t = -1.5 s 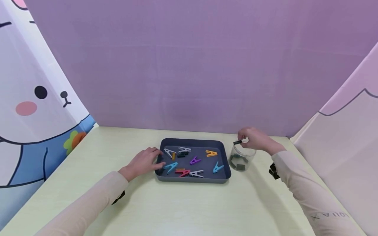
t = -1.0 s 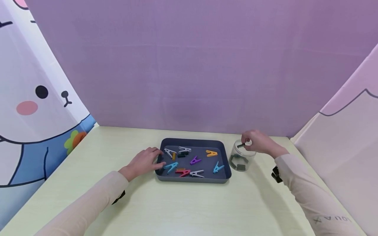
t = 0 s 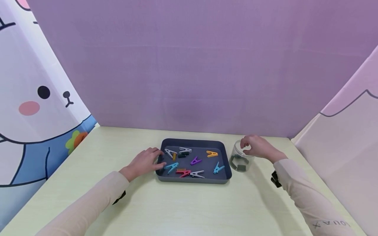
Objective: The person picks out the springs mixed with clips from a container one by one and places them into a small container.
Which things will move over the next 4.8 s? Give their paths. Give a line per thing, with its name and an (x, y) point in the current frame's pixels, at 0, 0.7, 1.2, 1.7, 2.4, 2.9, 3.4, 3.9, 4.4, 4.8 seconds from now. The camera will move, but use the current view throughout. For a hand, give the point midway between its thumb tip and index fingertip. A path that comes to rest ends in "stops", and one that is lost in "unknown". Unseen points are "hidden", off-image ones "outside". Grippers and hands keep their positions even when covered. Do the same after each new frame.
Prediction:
right hand: (243, 151) (239, 147) (226, 149) (213, 156) (195, 162) (186, 168) stops

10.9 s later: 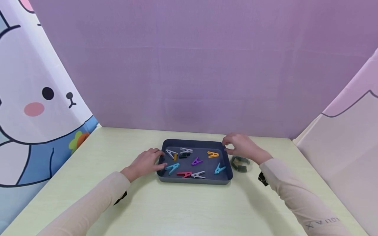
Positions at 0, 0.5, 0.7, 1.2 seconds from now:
right hand: (223, 149) (211, 155) (206, 157) (196, 156)

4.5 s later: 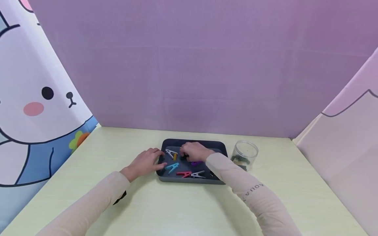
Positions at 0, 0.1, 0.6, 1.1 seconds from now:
dark green spring: (183, 157) (183, 157) (186, 154) (193, 151)
right hand: (184, 158) (184, 157) (187, 154) (194, 151)

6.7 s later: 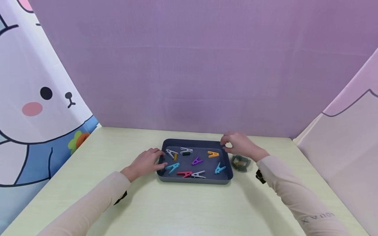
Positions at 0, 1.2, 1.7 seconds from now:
right hand: (221, 148) (194, 157) (191, 154)

